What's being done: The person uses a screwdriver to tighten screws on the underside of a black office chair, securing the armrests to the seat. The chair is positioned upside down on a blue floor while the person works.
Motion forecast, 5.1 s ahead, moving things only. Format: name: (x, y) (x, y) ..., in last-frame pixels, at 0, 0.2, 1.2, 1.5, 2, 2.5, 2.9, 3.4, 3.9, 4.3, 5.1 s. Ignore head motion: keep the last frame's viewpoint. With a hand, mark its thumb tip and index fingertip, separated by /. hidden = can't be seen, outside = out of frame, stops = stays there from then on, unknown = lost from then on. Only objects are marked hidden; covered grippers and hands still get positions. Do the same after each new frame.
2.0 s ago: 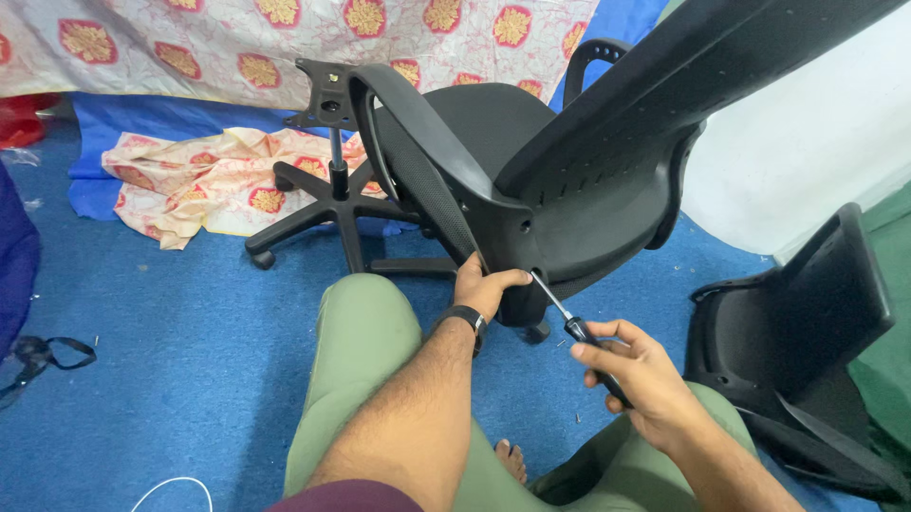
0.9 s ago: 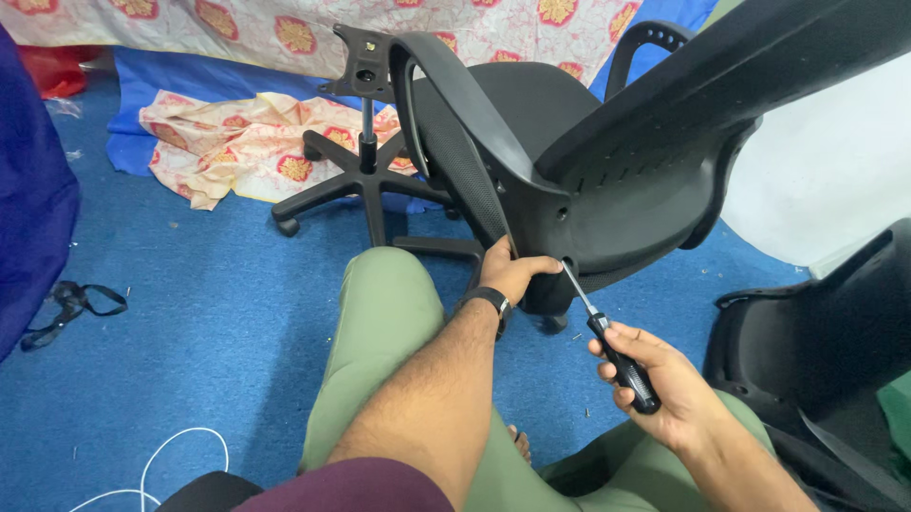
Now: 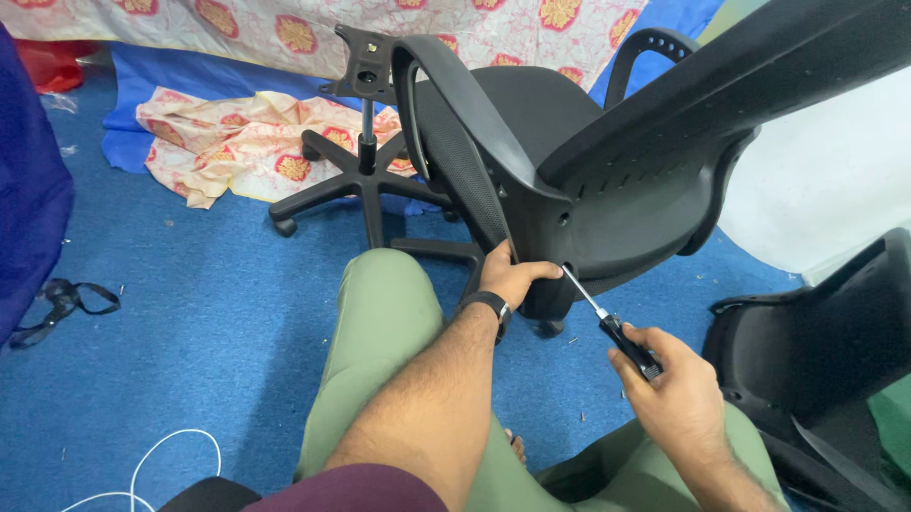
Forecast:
right hand: (612, 357)/(629, 340) (626, 336)/(608, 338) (604, 346)/(615, 325) (619, 332)/(604, 333) (609, 344)/(617, 320) (605, 361)/(613, 322) (625, 328)/(605, 335) (624, 330)/(608, 325) (599, 347)/(614, 327) (603, 344)/(596, 337) (596, 337)/(607, 372)

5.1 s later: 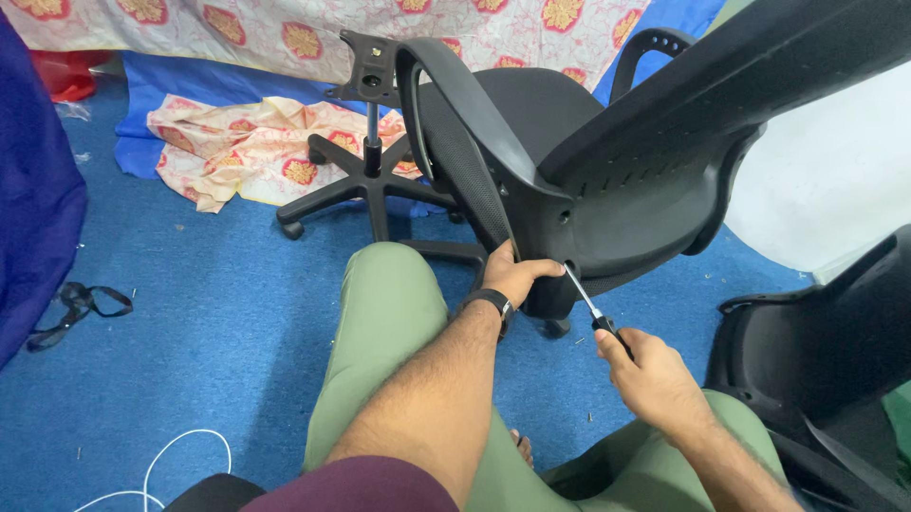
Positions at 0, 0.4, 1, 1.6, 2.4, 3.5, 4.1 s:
black-handled screwdriver: (604, 324) (602, 334) (608, 328) (605, 330) (609, 321) (587, 327) (584, 315)
left hand: (558, 269)/(546, 246) (556, 268)/(544, 247) (558, 272)/(544, 249) (557, 271)/(543, 247) (557, 270)/(538, 235) (546, 259)/(527, 229) (546, 256)/(526, 228)
right hand: (599, 335)/(611, 371) (609, 326)/(590, 357) (605, 337)/(617, 332) (607, 327)/(596, 357) (609, 342)/(621, 314) (592, 313)/(579, 341) (577, 312)/(596, 335)

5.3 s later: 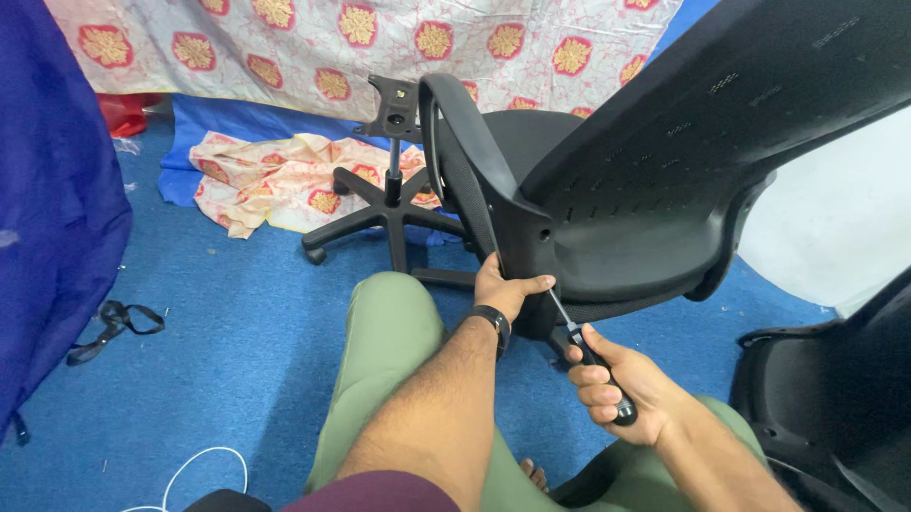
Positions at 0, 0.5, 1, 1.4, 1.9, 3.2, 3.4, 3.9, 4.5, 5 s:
black-handled screwdriver: (579, 343) (576, 348) (609, 344) (644, 350) (652, 366) (682, 449) (755, 475) (840, 493) (864, 386) outside
black wheeled office chair: (623, 174) (631, 175) (644, 186) (637, 188) (637, 179) (641, 191) (585, 139) stops
small metal screw: hidden hidden hidden hidden hidden (666, 460) (666, 460) (666, 460) (666, 460) outside
left hand: (551, 280)/(528, 251) (546, 275)/(525, 250) (502, 249)/(468, 223) (524, 240)/(512, 249) (602, 282)/(595, 294) (590, 274)/(571, 273) (576, 296)/(571, 295) (627, 383)/(623, 390) (757, 358)/(754, 356) (818, 360)/(814, 355)
right hand: (587, 323)/(579, 355) (575, 337)/(567, 361) (592, 353)/(595, 362) (627, 355)/(625, 356) (644, 364)/(627, 369) (677, 479)/(668, 465) (741, 497)/(734, 483) (801, 486)/(810, 495) (819, 377)/(823, 383) outside

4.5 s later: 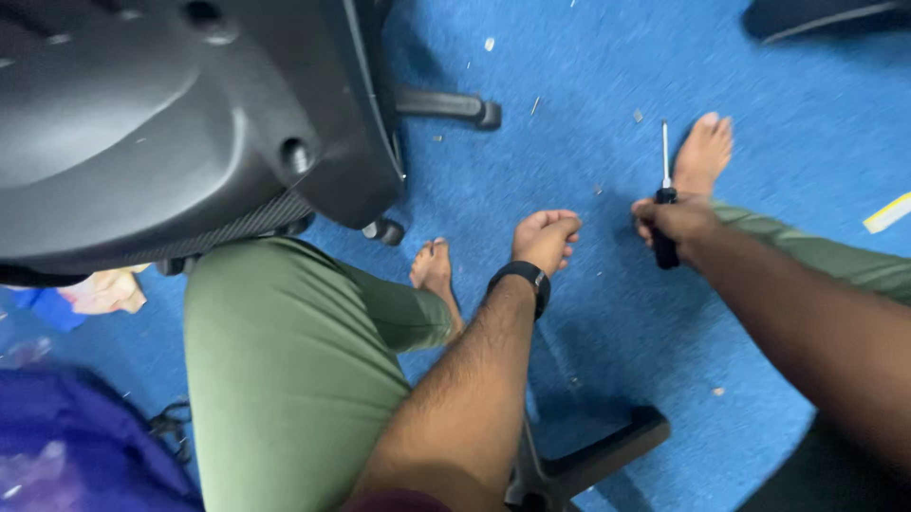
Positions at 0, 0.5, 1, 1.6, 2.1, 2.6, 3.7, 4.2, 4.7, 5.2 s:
black-handled screwdriver: (666, 198) (745, 114) (712, 108) (579, 263) (494, 302) (497, 286) (525, 224) (528, 224) (517, 230) (529, 224)
black wheeled office chair: (157, 100) (157, 100) (157, 100) (157, 100) (141, 118) (154, 132) (188, 135) (175, 116) (170, 114) (188, 118)
small metal screw: (598, 189) (699, 112) hidden hidden (461, 320) (455, 291) (482, 225) hidden hidden hidden
left hand: (577, 220)/(576, 219) (616, 203)/(613, 198) (620, 220)/(617, 213) (506, 205)/(514, 223) (314, 191)/(326, 186) (354, 224)/(370, 216) (445, 264)/(436, 230) (453, 268)/(447, 235) stops
right hand: (634, 207)/(639, 210) (708, 126)/(717, 126) (683, 135)/(693, 132) (553, 273)/(557, 278) (470, 324)/(472, 315) (467, 296)/(469, 294) (492, 234)/(496, 228) (497, 232)/(503, 229) stops

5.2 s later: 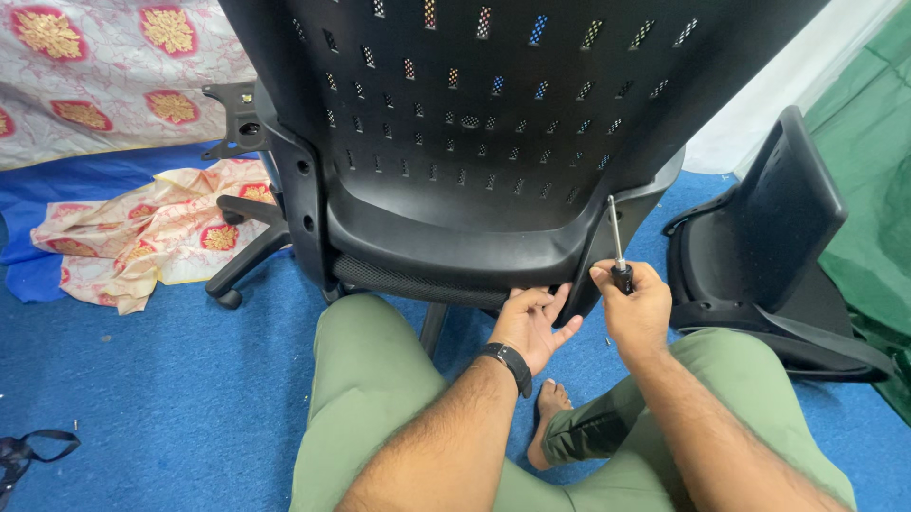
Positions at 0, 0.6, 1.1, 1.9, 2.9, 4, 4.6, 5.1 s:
left hand: (549, 297)/(542, 273) (555, 298)/(542, 270) (551, 296)/(541, 269) (563, 286)/(544, 281) (558, 272)/(559, 268) (559, 284)/(553, 276) stops

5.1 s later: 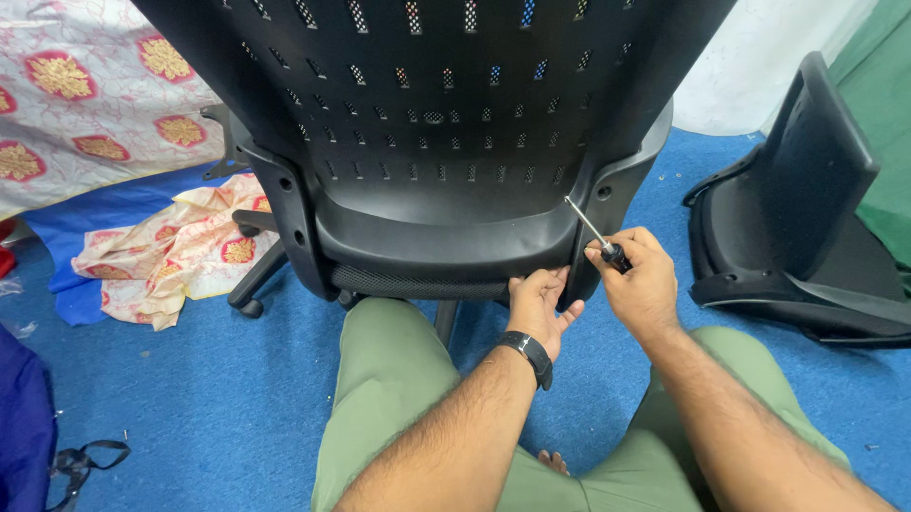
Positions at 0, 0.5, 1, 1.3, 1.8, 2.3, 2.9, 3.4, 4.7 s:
black-handled screwdriver: (611, 252) (612, 249) (613, 246) (621, 252) (612, 250) (627, 249) (635, 254) (620, 304) (625, 311)
left hand: (558, 276)/(548, 263) (557, 273)/(540, 260) (556, 269)/(537, 259) (556, 268)/(537, 256) (567, 252)/(552, 259) (576, 259)/(560, 253) (586, 257)/(562, 249) (602, 254)/(569, 236) (609, 252)/(570, 235)
right hand: (590, 253)/(595, 246) (592, 251)/(597, 248) (591, 247)/(598, 244) (588, 246)/(595, 251) (590, 247)/(596, 241) (593, 246)/(599, 242) (601, 246)/(620, 251) (608, 308)/(605, 299) (627, 297)/(609, 302)

